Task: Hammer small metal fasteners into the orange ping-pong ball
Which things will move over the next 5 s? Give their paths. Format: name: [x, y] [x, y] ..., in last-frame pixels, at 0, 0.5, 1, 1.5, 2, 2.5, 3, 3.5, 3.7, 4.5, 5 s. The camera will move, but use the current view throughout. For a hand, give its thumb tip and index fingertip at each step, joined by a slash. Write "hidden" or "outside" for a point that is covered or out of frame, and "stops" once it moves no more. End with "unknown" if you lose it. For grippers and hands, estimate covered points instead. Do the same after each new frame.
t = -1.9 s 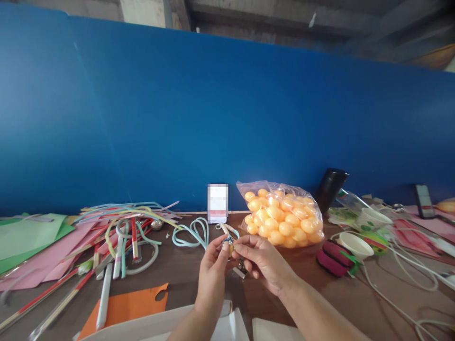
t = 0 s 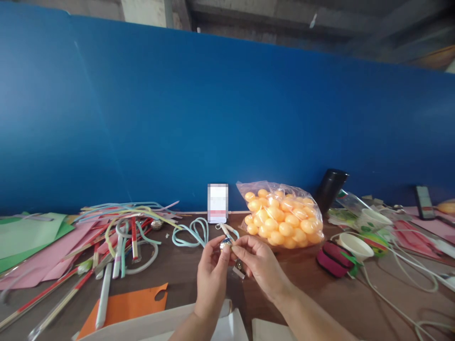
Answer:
small wooden-handled hammer: hidden hidden hidden hidden [278, 273] [281, 268] [271, 264] [261, 271] [263, 268] [266, 269] [260, 271]
right hand: [233, 244]/[234, 249] [232, 244]/[234, 246] [233, 245]/[236, 246] [233, 242]/[236, 246] [279, 275]/[280, 273] [286, 276]/[275, 272] [275, 269]/[271, 290] [270, 287]/[255, 273] [271, 287]/[255, 270] [274, 285]/[259, 261] [272, 292]/[257, 265]

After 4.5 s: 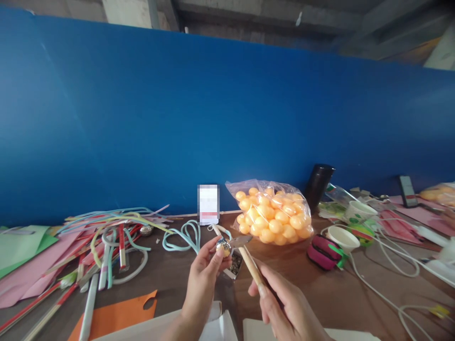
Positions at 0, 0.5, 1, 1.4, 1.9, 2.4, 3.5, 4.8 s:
right hand: [261, 284]/[247, 261] [259, 292]/[245, 265] [259, 288]/[245, 266] [260, 286]/[246, 264] [262, 283]/[249, 260] [260, 288]/[246, 264] [258, 293]/[245, 264] [262, 284]/[250, 262]

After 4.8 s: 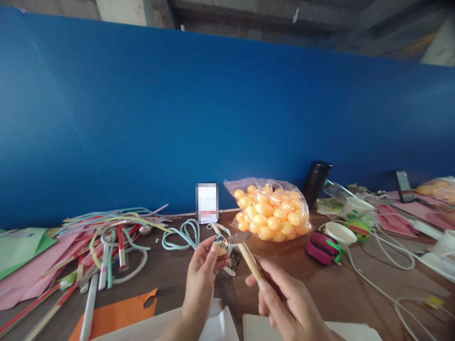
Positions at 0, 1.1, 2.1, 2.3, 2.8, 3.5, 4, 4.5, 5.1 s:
small wooden-handled hammer: [252, 266] [246, 270] [250, 270] [247, 271] [246, 271] [250, 268] [245, 272] stops
right hand: [260, 280]/[248, 258] [255, 286]/[243, 263] [260, 285]/[247, 261] [257, 288]/[244, 263] [256, 286]/[243, 263] [259, 285]/[247, 261] [254, 291]/[241, 266] [254, 291]/[241, 267] [254, 288]/[243, 263]

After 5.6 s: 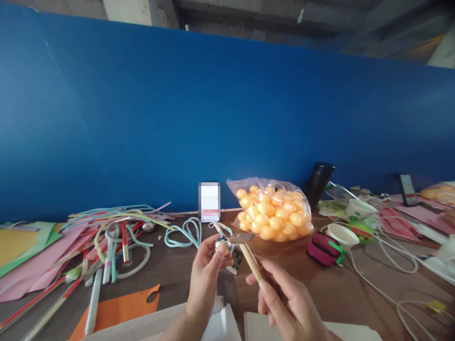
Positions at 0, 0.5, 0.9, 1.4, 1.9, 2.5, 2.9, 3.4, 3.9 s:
small wooden-handled hammer: [254, 266] [250, 270] [247, 270] [248, 269] [250, 270] [247, 270] [251, 267] [246, 270] [261, 257]
left hand: [222, 244]/[221, 237] [224, 244]/[224, 237] [222, 243]/[224, 236] [220, 243]/[222, 235] [219, 242]/[221, 236] [218, 241]/[220, 236] [216, 241]/[219, 237] [216, 241]/[218, 237] [213, 240]/[216, 237]
right hand: [262, 281]/[250, 258] [258, 284]/[246, 261] [256, 286]/[244, 263] [256, 285]/[244, 262] [257, 286]/[245, 262] [256, 285]/[245, 262] [259, 282]/[248, 259] [256, 286]/[244, 263] [267, 268]/[258, 248]

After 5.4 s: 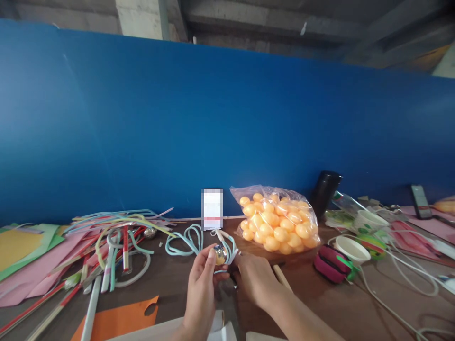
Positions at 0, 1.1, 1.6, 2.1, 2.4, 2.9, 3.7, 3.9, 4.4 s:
right hand: [238, 268]/[230, 265] [240, 266]/[234, 267] [238, 273]/[232, 272] [242, 269]/[233, 269] [243, 269]/[233, 268] [235, 255]/[233, 257] [225, 257]/[228, 257] [227, 254]/[229, 255] [228, 254]/[231, 253]

